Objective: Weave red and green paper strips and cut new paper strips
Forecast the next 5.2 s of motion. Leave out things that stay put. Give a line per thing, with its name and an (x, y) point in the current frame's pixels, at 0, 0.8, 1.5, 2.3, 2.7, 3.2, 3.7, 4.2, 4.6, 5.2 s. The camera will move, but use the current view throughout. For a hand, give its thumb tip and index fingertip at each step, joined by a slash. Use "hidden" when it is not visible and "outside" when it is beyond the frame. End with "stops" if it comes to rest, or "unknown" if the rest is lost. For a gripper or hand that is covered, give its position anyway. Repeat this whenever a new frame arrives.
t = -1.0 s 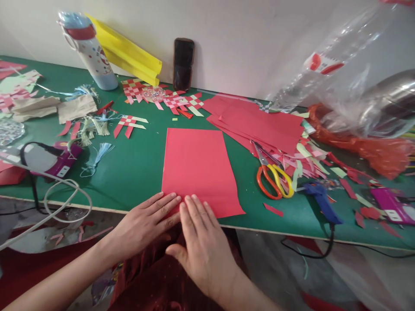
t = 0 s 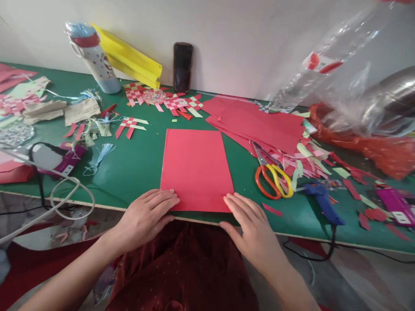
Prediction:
red paper sheet with pink folded edge: (196, 169) (197, 160) stops
left hand: (171, 213)/(178, 201) (167, 185)/(167, 161) (170, 179)/(171, 162) (170, 180)/(174, 168) (164, 180)/(173, 174) (204, 208)/(208, 187) (209, 219)/(206, 184) (210, 218)/(207, 185) (210, 217)/(206, 186) (184, 223)/(182, 187)
right hand: (223, 219)/(224, 198) (231, 187)/(235, 166) (228, 184)/(234, 166) (223, 178)/(231, 170) (222, 178)/(230, 170) (223, 178)/(229, 170) (223, 178)/(230, 169) (229, 177)/(233, 169) (205, 209)/(209, 185) (205, 209)/(212, 182)

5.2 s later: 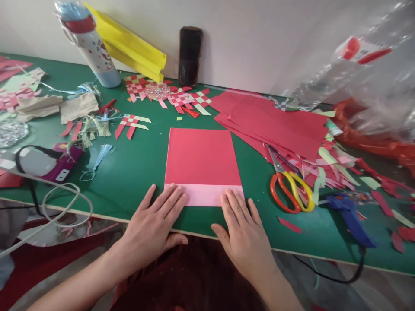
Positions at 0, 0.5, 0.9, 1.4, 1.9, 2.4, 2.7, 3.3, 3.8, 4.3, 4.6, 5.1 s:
left hand: (189, 239)/(187, 197) (169, 225)/(162, 188) (175, 200)/(173, 178) (178, 198)/(174, 191) (175, 191)/(176, 181) (172, 192)/(179, 189) (183, 204)/(191, 200) (185, 207)/(190, 202) (176, 199)/(191, 197) (170, 197)/(175, 192) (170, 206)/(174, 198) (178, 237)/(178, 200)
right hand: (213, 222)/(221, 193) (212, 222)/(221, 193) (239, 210)/(237, 184) (238, 199)/(229, 182) (236, 195)/(234, 180) (237, 194)/(234, 179) (238, 194)/(236, 178) (175, 234)/(193, 196) (210, 233)/(225, 199) (225, 218)/(225, 202) stops

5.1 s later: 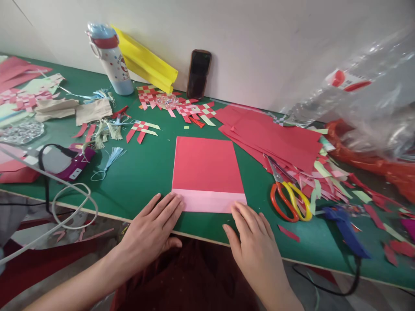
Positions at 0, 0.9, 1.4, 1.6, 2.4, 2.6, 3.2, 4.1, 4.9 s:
red paper sheet with pink folded edge: (207, 174) (210, 171) (214, 174) (215, 176) (223, 181) (222, 180) (218, 187) (193, 185) (195, 183)
dark red craft knife: hidden hidden hidden hidden hidden hidden (280, 168) (296, 257) (226, 189)
left hand: (184, 240)/(184, 204) (181, 237)/(186, 208) (199, 236)/(187, 208) (218, 244)/(211, 205) (208, 246)/(218, 206) (208, 247)/(218, 205) (198, 234)/(214, 213) (197, 210)/(216, 209) (224, 236)/(232, 220)
right hand: (227, 225)/(230, 208) (185, 235)/(206, 199) (217, 232)/(238, 203) (217, 232)/(237, 204) (233, 242)/(237, 216) (271, 217)/(261, 203) (282, 173)/(287, 166) (283, 251)/(272, 246) (237, 199)/(235, 196)

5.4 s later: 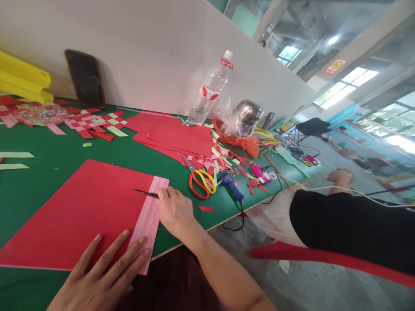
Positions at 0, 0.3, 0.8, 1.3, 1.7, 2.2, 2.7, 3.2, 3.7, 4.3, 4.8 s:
red paper sheet with pink folded edge: (91, 216) (101, 218) (103, 212) (93, 211) (90, 223) (100, 227) stops
dark red craft knife: (150, 194) (167, 206) (162, 296) (171, 217) (193, 225) (204, 209) (193, 217) (243, 194) (205, 205) (235, 235) (287, 234)
left hand: (136, 286)/(149, 259) (140, 285)/(154, 255) (138, 280)/(153, 254) (139, 276)/(154, 252) (155, 272)/(155, 249) (178, 214)/(173, 204) (176, 171)/(184, 182) (173, 202)/(161, 224) (152, 210)/(143, 240) (200, 218)/(212, 201) (179, 234)/(179, 231)
right hand: (163, 200)/(159, 197) (171, 201)/(163, 193) (161, 256)/(147, 246) (170, 207)/(154, 202) (192, 218)/(176, 211) (190, 209)/(182, 213) (175, 229)/(169, 238) (222, 188)/(209, 185) (177, 215)/(176, 223) (199, 229)/(195, 235) (254, 231)/(253, 235)

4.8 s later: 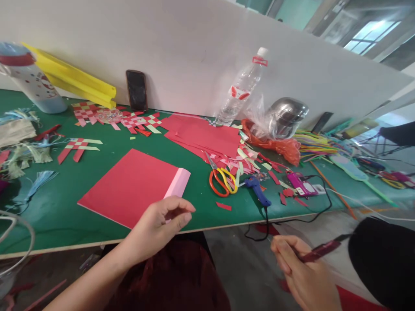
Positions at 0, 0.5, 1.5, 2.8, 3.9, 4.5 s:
dark red craft knife: (321, 251) (292, 263) hidden (186, 159) (195, 193) (184, 159)
left hand: (191, 214)/(192, 213) (161, 207)/(165, 202) (165, 227)/(176, 214) (164, 230)/(172, 216) (177, 228)/(183, 208) (180, 233)/(184, 213)
right hand: (275, 237)/(275, 244) (275, 257)/(271, 265) unknown

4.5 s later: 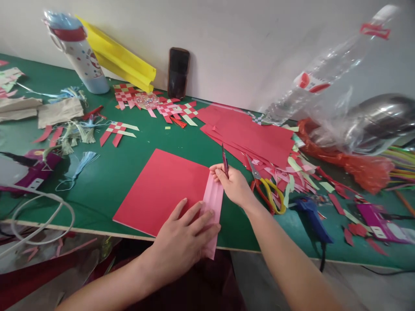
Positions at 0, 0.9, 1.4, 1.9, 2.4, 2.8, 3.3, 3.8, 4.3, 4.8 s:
red paper sheet with pink folded edge: (172, 194) (174, 197) (172, 196) (172, 195) (173, 193) (177, 200) (177, 201) (175, 202) (176, 200) (180, 203)
dark red craft knife: (225, 163) (222, 165) (249, 160) (214, 197) (221, 161) (220, 161) (217, 193) (219, 210) (212, 275) (222, 273)
left hand: (213, 251)/(218, 226) (204, 280)/(208, 262) (209, 272)/(220, 246) (209, 267)/(220, 245) (205, 266)/(218, 246) (143, 230)/(148, 205) (142, 232)/(147, 209) (141, 233)/(146, 211) (141, 232)/(147, 216) (139, 242)/(153, 232)
right hand: (215, 168)/(210, 170) (216, 170)/(209, 170) (229, 169)/(219, 168) (203, 207)/(193, 209) (208, 167)/(204, 168) (207, 169)/(203, 169) (208, 191)/(201, 186) (218, 209)/(205, 200) (210, 258)/(206, 240) (229, 250)/(215, 237)

